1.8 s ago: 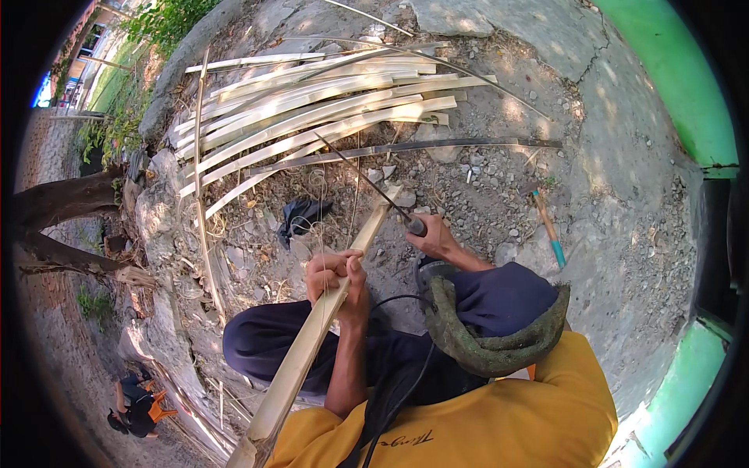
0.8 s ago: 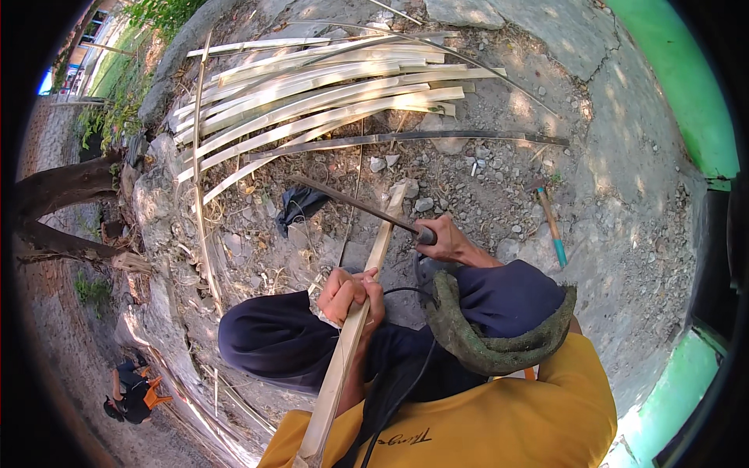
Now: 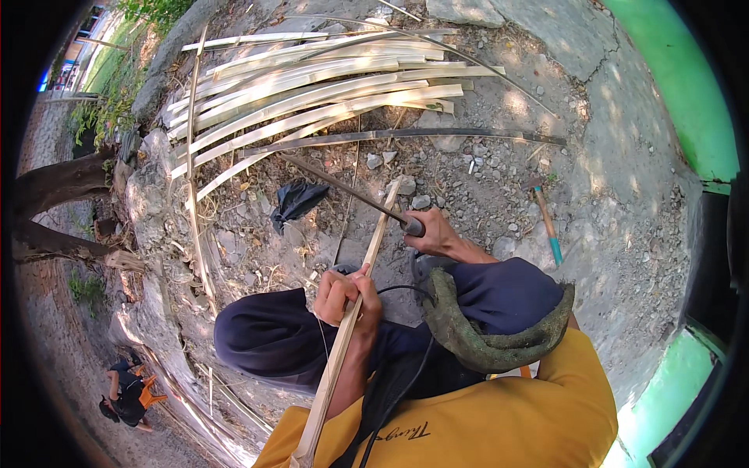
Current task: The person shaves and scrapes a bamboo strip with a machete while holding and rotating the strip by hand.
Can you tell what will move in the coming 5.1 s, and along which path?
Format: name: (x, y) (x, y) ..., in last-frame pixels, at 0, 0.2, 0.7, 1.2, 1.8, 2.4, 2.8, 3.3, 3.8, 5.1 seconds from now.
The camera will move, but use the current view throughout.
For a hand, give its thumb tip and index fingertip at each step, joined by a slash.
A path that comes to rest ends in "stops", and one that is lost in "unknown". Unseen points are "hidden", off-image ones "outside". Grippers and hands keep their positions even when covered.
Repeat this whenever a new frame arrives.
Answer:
long split bamboo strip: (348, 324) (346, 326) (343, 321) (340, 313) (338, 310) (336, 306) (334, 307) (336, 310) (334, 311) (332, 339)
machete with wooden handle: (353, 192) (351, 186) (351, 184) (345, 190) (351, 178) (331, 200) (326, 204) (340, 193) (371, 170) (341, 178)
left hand: (352, 270)/(349, 295) (352, 268)/(351, 294) (350, 260)/(350, 283) (349, 251)/(348, 274) (348, 248)/(347, 271) (345, 247)/(344, 271) (343, 248)/(341, 271) (346, 247)/(345, 270) (346, 249)/(344, 271) (367, 328)/(353, 318)
right hand: (407, 234)/(412, 225) (403, 231)/(408, 224) (398, 227)/(402, 220) (396, 226)/(402, 220) (396, 223)/(400, 217) (394, 234)/(395, 223) (390, 234)/(392, 225) (396, 221)/(398, 212) (401, 205)/(407, 201) (397, 214)/(399, 205)

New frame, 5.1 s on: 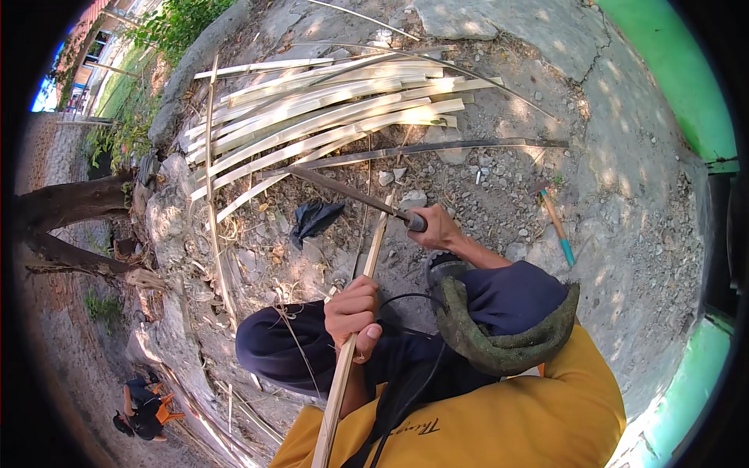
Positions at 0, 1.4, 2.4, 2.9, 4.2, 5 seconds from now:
long split bamboo strip: (350, 339) (372, 340) (377, 334) (381, 330) (377, 329) (363, 325)
machete with wooden handle: (357, 195) (406, 204) (383, 219) (379, 223) (386, 192) (404, 193)
left hand: (383, 326)/(370, 321) (409, 301)/(386, 302) (415, 306)/(389, 303) (417, 311)/(391, 303) (415, 305)/(387, 299) (404, 299)/(377, 297)
right hand: (412, 227)/(413, 219) (450, 243)/(451, 233) (437, 241)/(437, 233) (439, 234)/(438, 226) (428, 226)/(432, 221) (421, 223)/(428, 220)

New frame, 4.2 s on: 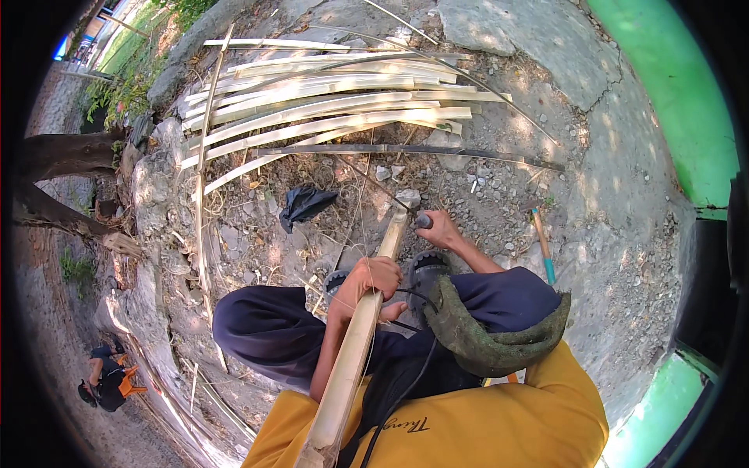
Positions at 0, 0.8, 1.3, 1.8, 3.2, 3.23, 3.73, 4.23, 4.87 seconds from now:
long split bamboo strip: (363, 323) (348, 317) (293, 275) (269, 125) (388, 97) (389, 96) (411, 99) (391, 99) (432, 111)
machete with wooden handle: (380, 187) (398, 190) (400, 158) (440, 77) (278, 94) (278, 99) (299, 110) (442, 33) (528, 42)
left hand: (404, 303)/(375, 293) (392, 296)/(365, 291) (367, 236)/(347, 249) (339, 116)/(347, 139) (414, 135)/(400, 116) (414, 136)/(402, 118) (422, 150)/(417, 132) (404, 159)/(392, 123) (415, 171)/(436, 131)
right hand: (418, 227)/(422, 222) (411, 223)/(418, 221) (419, 214)/(424, 212) (441, 170)/(452, 172) (387, 142)/(378, 118) (386, 141)/(377, 117) (392, 144)/(391, 121) (458, 125)/(467, 123) (480, 110)/(497, 115)

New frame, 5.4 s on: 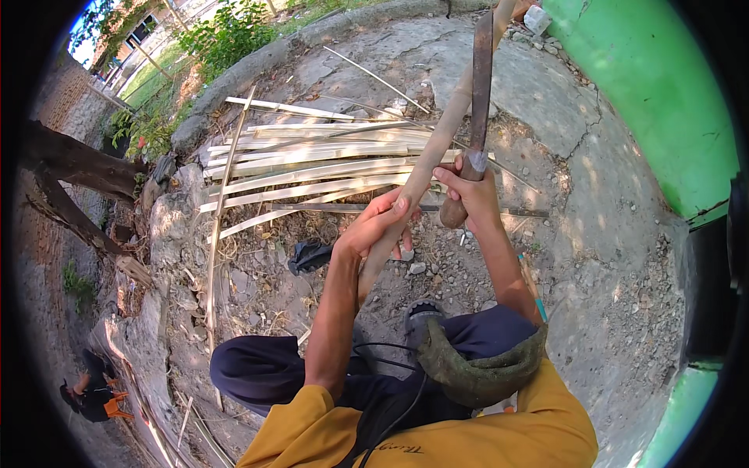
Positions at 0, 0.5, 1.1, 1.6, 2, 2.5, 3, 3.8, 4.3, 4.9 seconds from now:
long split bamboo strip: (426, 167) (424, 169) (434, 172) (435, 170) (417, 162) (389, 159) (433, 187) (442, 209) (436, 227) (401, 239)
machete with wooden handle: (480, 99) (481, 95) (486, 88) (493, 86) (503, 84) (514, 86) (501, 69) (499, 144) (493, 161) (493, 149)
left hand: (409, 196)/(422, 186) (407, 195)/(421, 188) (417, 197)/(427, 189) (422, 190)/(428, 190) (415, 181)/(413, 184) (359, 176)/(390, 206) (406, 188)/(436, 234) (430, 201)/(444, 230) (375, 221)/(364, 222) (327, 326)/(332, 338)
right hand: (437, 168)/(456, 165) (439, 167)/(457, 163) (451, 170)/(469, 163) (454, 167)/(471, 159) (470, 165)/(484, 170) (469, 174)/(488, 179) (444, 146)/(466, 145) (454, 185)/(465, 190) (454, 193)/(464, 196) (470, 178)/(474, 189)

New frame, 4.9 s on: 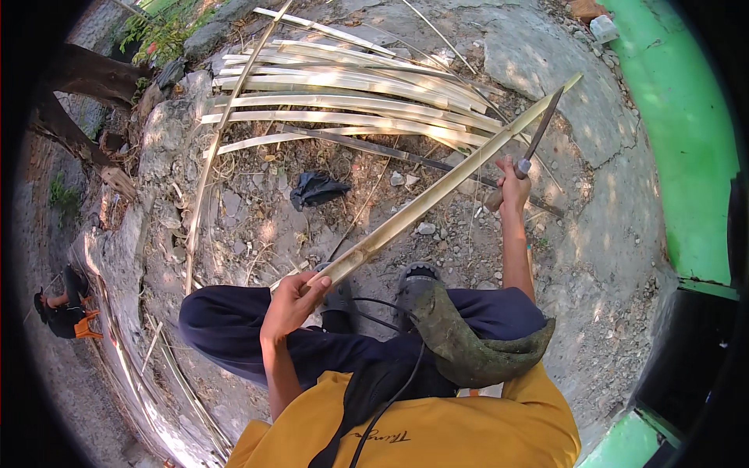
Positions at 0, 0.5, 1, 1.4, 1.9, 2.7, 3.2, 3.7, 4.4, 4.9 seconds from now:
long split bamboo strip: (428, 198) (469, 203) (480, 195) (486, 188) (490, 188) (495, 186) stops
machete with wooden handle: (538, 135) (447, 211) (401, 251) (405, 242) (405, 239) (406, 232) (422, 211) (403, 224) (404, 218) (455, 174)
left hand: (327, 276)/(327, 290) (404, 299)/(397, 283) (407, 277)/(410, 287) (404, 270)/(411, 286) (408, 270)/(414, 288) (412, 273)/(417, 287) (410, 273)/(414, 287) (408, 272)/(413, 286) (406, 273)/(412, 287) (397, 277)/(404, 290)
right hand: (507, 155)/(507, 166) (487, 269)/(498, 261) (463, 282)/(466, 267) (462, 278)/(464, 261) (463, 275)/(467, 263) (465, 268)/(469, 258) (469, 259)/(472, 248) (466, 259)/(470, 247) (470, 252)/(474, 242) (489, 231)/(492, 220)

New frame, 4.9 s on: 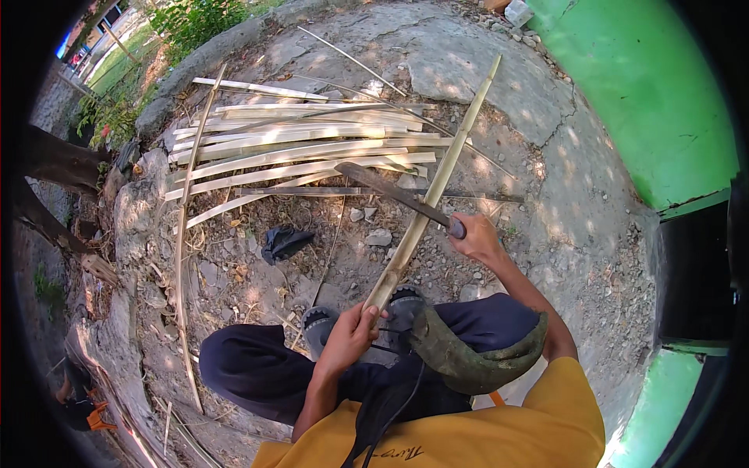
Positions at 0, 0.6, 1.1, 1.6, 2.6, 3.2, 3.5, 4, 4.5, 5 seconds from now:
long split bamboo strip: (437, 190) (425, 187) (422, 188) (409, 196) (404, 196) (384, 208) (408, 201) (420, 194) (418, 193) hidden
machete with wooden handle: (401, 197) (381, 216) (384, 203) (399, 171) (418, 144) (425, 125) (370, 221) (375, 220) (366, 242) (367, 234)
left hand: (372, 304)/(383, 314) (360, 312)/(371, 321) (351, 323)/(363, 334) (331, 339)/(343, 349) (313, 353)/(320, 359) (288, 352)/(293, 354) (333, 332)/(338, 334) (356, 321)/(361, 332) (354, 318)/(362, 331) unknown
right hand: (448, 237)/(448, 227) (440, 242)/(440, 232) (444, 225)/(444, 214) (446, 205)/(449, 195) (461, 178)/(463, 172) (461, 181)/(466, 175) (440, 249)/(441, 237) (436, 256)/(437, 246) (432, 261)/(432, 251) (430, 259)/(431, 251)

